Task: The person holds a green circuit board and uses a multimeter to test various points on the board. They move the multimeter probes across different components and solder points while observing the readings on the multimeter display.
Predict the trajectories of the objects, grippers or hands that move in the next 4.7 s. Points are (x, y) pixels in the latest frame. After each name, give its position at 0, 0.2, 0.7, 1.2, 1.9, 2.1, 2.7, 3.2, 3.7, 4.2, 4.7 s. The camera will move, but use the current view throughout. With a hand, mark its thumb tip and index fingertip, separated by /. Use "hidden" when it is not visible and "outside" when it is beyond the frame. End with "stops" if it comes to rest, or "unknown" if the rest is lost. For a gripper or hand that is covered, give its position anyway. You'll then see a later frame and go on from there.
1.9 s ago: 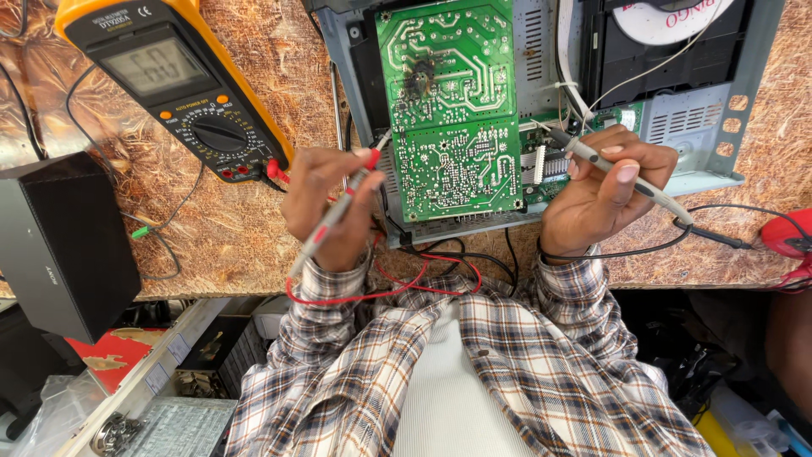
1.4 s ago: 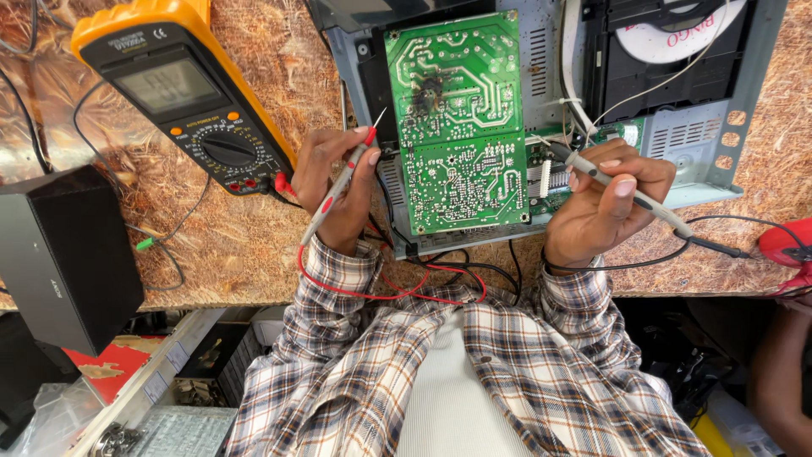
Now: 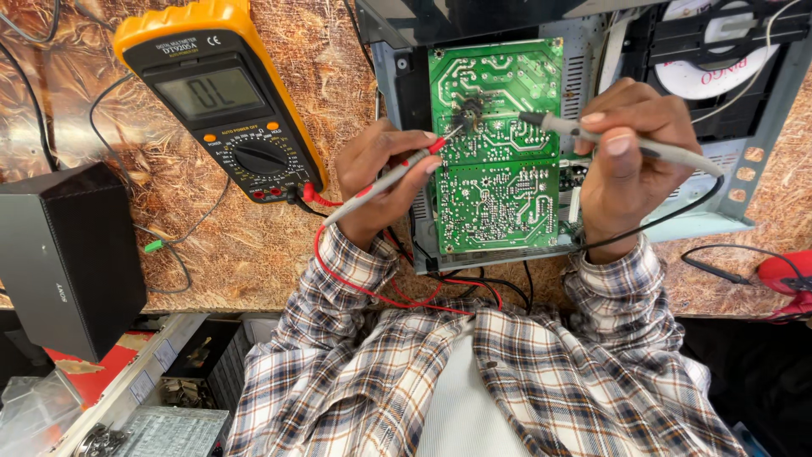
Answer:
grey multimeter probe with red tip: (386, 182) (381, 187) (380, 182) (400, 178) (403, 177) (403, 176) (404, 177) (402, 186) (406, 182) stops
grey multimeter probe with black tip: (617, 140) (594, 151) (599, 144) (595, 145) (590, 142) (591, 143) (590, 141) (599, 138) (594, 139) stops
left hand: (439, 157)/(429, 139) (432, 158)/(428, 149) (432, 154)/(429, 143) (459, 163)/(449, 139) (460, 161)/(454, 138) (460, 161)/(454, 138) (458, 163)/(454, 139) (458, 175)/(455, 149) (461, 169)/(457, 143) stops
right hand: (615, 132)/(597, 130) (581, 137)/(563, 136) (593, 126)/(593, 130) (585, 119)/(578, 130) (579, 118)/(573, 128) (580, 121)/(573, 128) (582, 120)/(580, 130) (596, 115)/(592, 126) (586, 115)/(581, 126) (586, 114)/(578, 129) (585, 117)/(576, 130)

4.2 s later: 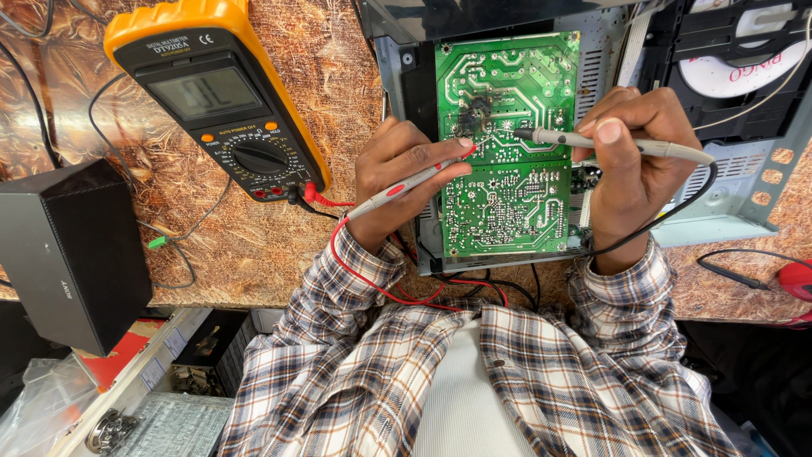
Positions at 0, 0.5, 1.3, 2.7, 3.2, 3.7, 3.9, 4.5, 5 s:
grey multimeter probe with red tip: (412, 182) (411, 181) (400, 182) (379, 196) (398, 188) (412, 178) stops
grey multimeter probe with black tip: (614, 143) (614, 146) (625, 141) hidden (600, 205) (580, 191) (576, 192) stops
left hand: (469, 169)/(466, 143) (467, 169)/(466, 142) (461, 167)/(453, 143) (432, 169)/(438, 146) (453, 163)/(453, 142) (467, 160)/(467, 138) stops
right hand: (607, 116)/(597, 130) (606, 120)/(595, 132) (626, 115)/(613, 126) outside (576, 194)/(576, 188) (550, 179)/(550, 177) (548, 180)/(548, 180) stops

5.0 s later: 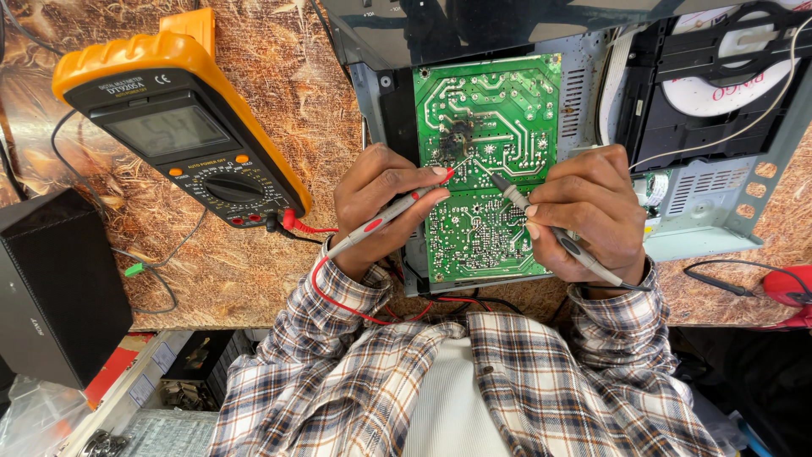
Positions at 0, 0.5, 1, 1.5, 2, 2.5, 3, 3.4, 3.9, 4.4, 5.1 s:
grey multimeter probe with red tip: (391, 213) (394, 215) (395, 212) (397, 223) (433, 228) (432, 221) stops
grey multimeter probe with black tip: (556, 232) (563, 228) (557, 230) (606, 237) (586, 242) (584, 240) stops
left hand: (447, 191)/(446, 171) (452, 195)/(449, 174) (450, 191)/(450, 173) (452, 194)/(444, 177) (485, 196)/(491, 180) (482, 190)/(486, 172) (482, 191)/(487, 169) stops
right hand: (529, 220)/(527, 216) (537, 215)/(534, 209) (529, 216)/(528, 214) (594, 219)/(595, 216) (569, 231)/(565, 225) (565, 228)/(560, 223) (566, 227)/(561, 224) (563, 224)/(556, 221) stops

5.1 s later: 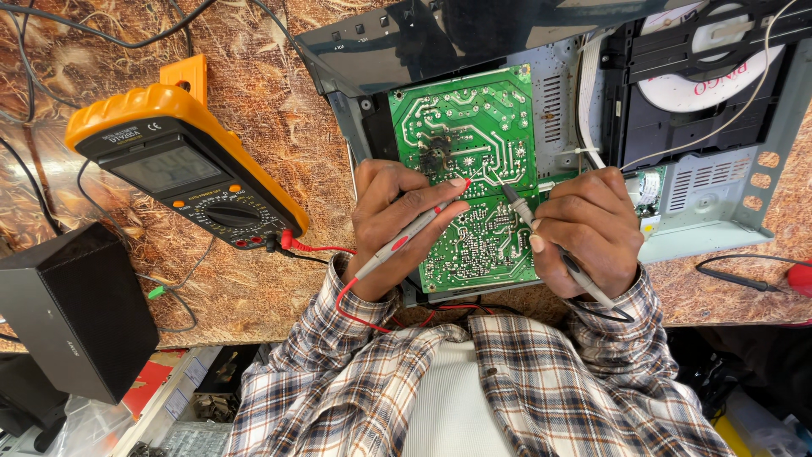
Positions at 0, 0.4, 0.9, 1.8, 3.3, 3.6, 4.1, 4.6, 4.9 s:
grey multimeter probe with red tip: (412, 231) (413, 230) (412, 230) (407, 231) (334, 228) stops
grey multimeter probe with black tip: (556, 246) (557, 246) (564, 241) (560, 243) (508, 239) stops
left hand: (462, 204)/(462, 182) (461, 205)/(462, 183) (463, 208)/(464, 181) (458, 205)/(454, 184) (371, 192)/(385, 192) (372, 192)/(387, 191) (373, 190)/(381, 199) (369, 192)/(381, 202) (371, 192)/(384, 194)
right hand: (535, 234)/(531, 232) (536, 231)/(534, 233) (545, 228)/(539, 224) (539, 226)/(536, 226) (486, 229)/(484, 230) stops

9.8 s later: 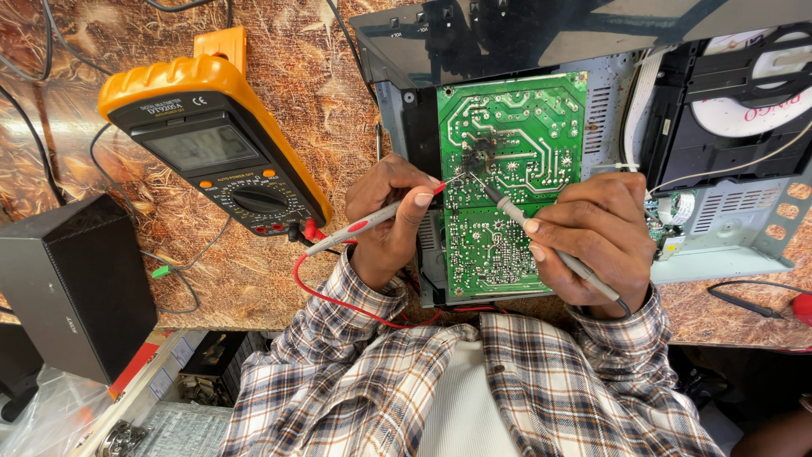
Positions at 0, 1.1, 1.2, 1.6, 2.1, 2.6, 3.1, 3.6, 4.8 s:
grey multimeter probe with red tip: (376, 220) (378, 213) (377, 212) (375, 208) (373, 201) stops
grey multimeter probe with black tip: (551, 245) (555, 225) stops
left hand: (423, 186)/(431, 190) (423, 187)/(432, 179) stops
right hand: (532, 238)/(532, 236) (542, 220)/(538, 213) (549, 218)/(547, 209) (550, 214)/(554, 202) (545, 220)/(547, 211) stops

